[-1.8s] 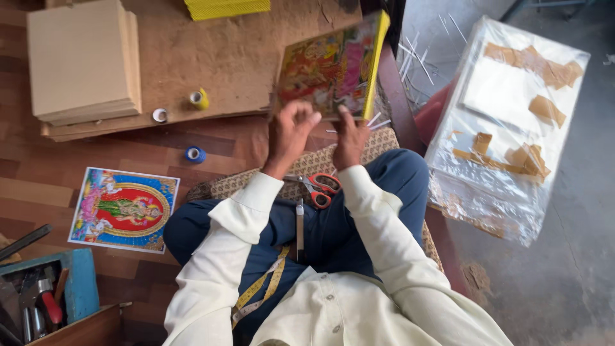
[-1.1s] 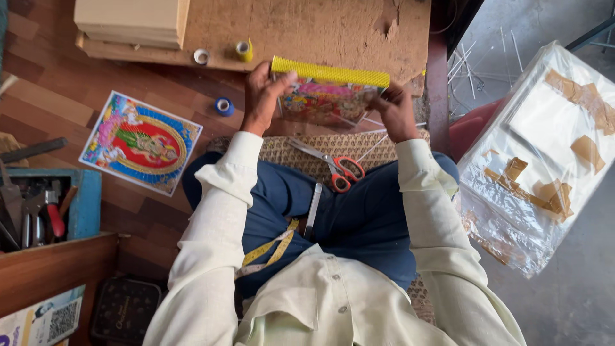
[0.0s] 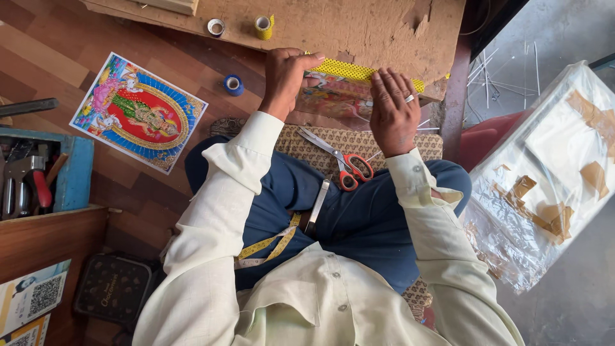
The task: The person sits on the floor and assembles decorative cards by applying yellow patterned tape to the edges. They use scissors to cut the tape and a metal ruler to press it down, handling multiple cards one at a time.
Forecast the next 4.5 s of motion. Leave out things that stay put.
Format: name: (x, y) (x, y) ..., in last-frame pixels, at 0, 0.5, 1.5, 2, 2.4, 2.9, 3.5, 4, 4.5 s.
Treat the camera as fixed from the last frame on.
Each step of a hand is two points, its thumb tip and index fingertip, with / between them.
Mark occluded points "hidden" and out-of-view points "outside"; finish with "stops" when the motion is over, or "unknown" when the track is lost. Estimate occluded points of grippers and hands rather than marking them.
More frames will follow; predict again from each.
red deity picture card: (341, 91) (324, 85) (346, 93) (352, 100) (334, 88) (348, 60) (358, 68) (356, 69) (336, 51)
left hand: (320, 55)/(318, 64) (364, 79)/(370, 67) (333, 77)/(341, 66) (347, 77)/(357, 73) (291, 64)/(288, 62) outside (316, 111)/(320, 99) (329, 110)/(329, 100) (325, 82)/(326, 79)
right hand: (375, 87)/(375, 72) (381, 82)/(377, 73) (386, 73)/(391, 67) (401, 70)/(390, 67) (401, 56)/(388, 53) (408, 117)/(399, 101) (396, 108)/(391, 94) (397, 109)/(390, 98) (357, 88)/(351, 90)

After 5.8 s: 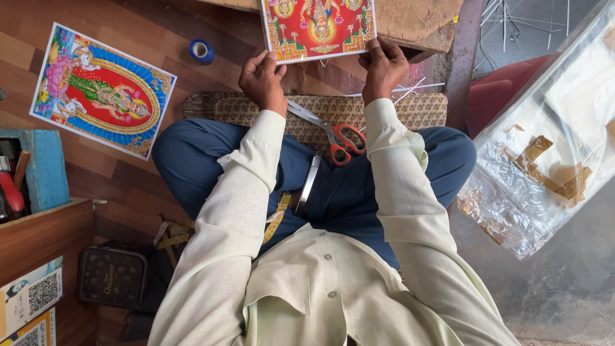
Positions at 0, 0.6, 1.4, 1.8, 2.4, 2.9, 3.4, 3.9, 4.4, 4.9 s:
red deity picture card: (319, 21) (320, 20) (320, 22) (317, 23) (358, 9) (404, 52) (378, 71) (392, 73) (356, 5) outside
left hand: (271, 53)/(268, 51) (274, 53)/(271, 52) (272, 55)/(268, 57) (293, 47)/(296, 50) (327, 71)/(323, 49) (349, 121)/(347, 97) (340, 123)/(337, 97) (325, 123)/(322, 101) (325, 43)/(321, 30) (331, 26)/(334, 27)
right hand: (375, 32)/(374, 29) (376, 32)/(376, 32) (374, 34)/(379, 29) (370, 41)/(371, 39) (435, 63)/(411, 54) (492, 77)/(466, 64) (437, 79)/(430, 66) (461, 68)/(417, 62) (383, 86)/(374, 84) (371, 90)/(366, 89)

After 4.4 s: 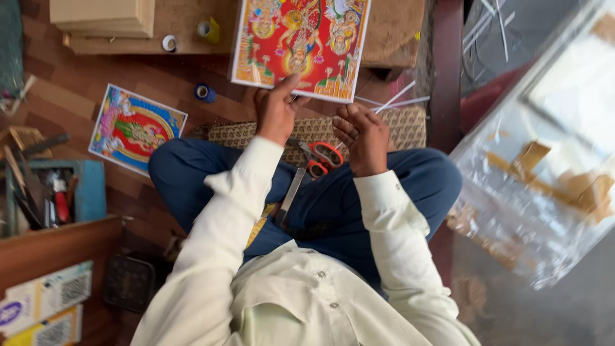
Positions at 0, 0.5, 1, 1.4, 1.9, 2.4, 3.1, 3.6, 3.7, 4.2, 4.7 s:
red deity picture card: (302, 40) (282, 34) (286, 64) stops
yellow patterned tape roll: (208, 31) (208, 31) (219, 33) (219, 27) (295, 107) (300, 123) (256, 112) (242, 106) stops
left hand: (294, 75)/(293, 65) (309, 61)/(315, 61) (247, 45)/(227, 26) (235, 33)/(221, 22) (298, 116)/(304, 100) (314, 129)/(316, 123) (283, 118)/(269, 123) (267, 108)/(262, 106) stops
right hand: (354, 107)/(348, 106) (348, 112)/(345, 112) (341, 112)/(341, 113) (332, 110)/(334, 111) (332, 111)/(327, 104) (323, 119)/(323, 118) (366, 90)/(369, 99) (371, 93)/(372, 102) (370, 92)/(371, 102) (369, 90)/(369, 99) (374, 88)/(375, 97)

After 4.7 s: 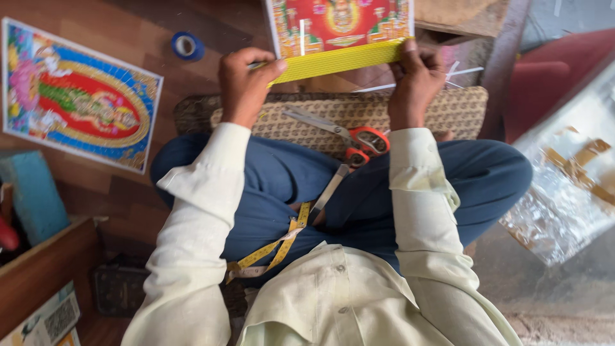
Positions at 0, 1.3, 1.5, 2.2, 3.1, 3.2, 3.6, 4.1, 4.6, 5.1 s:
yellow patterned tape roll: (261, 67) (271, 75) (277, 69) (286, 64) (292, 52) (291, 55) (285, 61) stops
orange-handled scissors: (344, 133) (344, 133) (344, 133) (344, 133) (341, 119) (345, 118) (346, 145) (303, 117) stops
left hand: (282, 63)/(276, 63) (283, 57)/(280, 60) (290, 50)/(287, 53) (300, 45)/(296, 49) (293, 36)/(299, 14) (292, 37)/(299, 11) stops
right hand: (415, 41)/(414, 53) (414, 39)/(423, 29) (426, 27)/(424, 19) (378, 63)/(392, 20) (362, 141)/(369, 118) (364, 141)/(370, 116) (363, 155)/(353, 143) (310, 123)/(299, 117) (302, 129)/(295, 115) (304, 134)/(300, 119)

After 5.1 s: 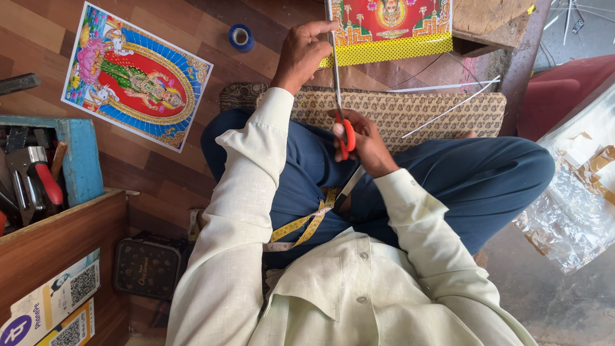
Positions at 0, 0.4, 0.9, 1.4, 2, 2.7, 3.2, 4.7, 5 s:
red deity picture card: (392, 24) (392, 24) (392, 24) (392, 24) (392, 24) outside (473, 90) (434, 70) (429, 68)
yellow patterned tape roll: (325, 61) (327, 61) (325, 61) (315, 65) outside outside stops
orange-handled scissors: (339, 109) (389, 122) (402, 119) stops
left hand: (327, 45)/(334, 23) (329, 44)/(338, 21) (327, 49)/(337, 23) (312, 54)/(333, 27) outside outside outside outside outside
right hand: (336, 127)/(330, 117) (404, 153)/(403, 132) (371, 35)/outside (366, 35)/outside (375, 68)/(381, 64) (427, 47)/(435, 34) (498, 27)/(500, 2) outside outside

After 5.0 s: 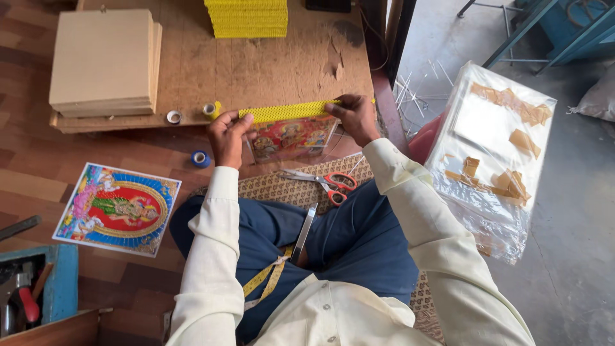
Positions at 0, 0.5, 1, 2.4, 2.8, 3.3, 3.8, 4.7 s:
red deity picture card: (290, 133) (278, 133) (288, 120) (285, 130) (283, 125) (275, 126) (269, 127) (263, 127)
long flat metal tool: (304, 233) (304, 233) (304, 233) (308, 220) (315, 218) (317, 130) (313, 130) (300, 133)
left hand: (248, 115)/(248, 115) (251, 112)/(253, 114) (248, 115)/(246, 120) (244, 105)/(248, 103) (252, 99)/(254, 106) (253, 102)/(255, 110) stops
right hand: (327, 107)/(329, 108) (327, 106)/(328, 98) (279, 135)/(270, 119) (308, 246)/(300, 239) (321, 223)/(313, 215) (320, 127)/(319, 112) (315, 128)/(315, 114) (307, 125)/(307, 118)

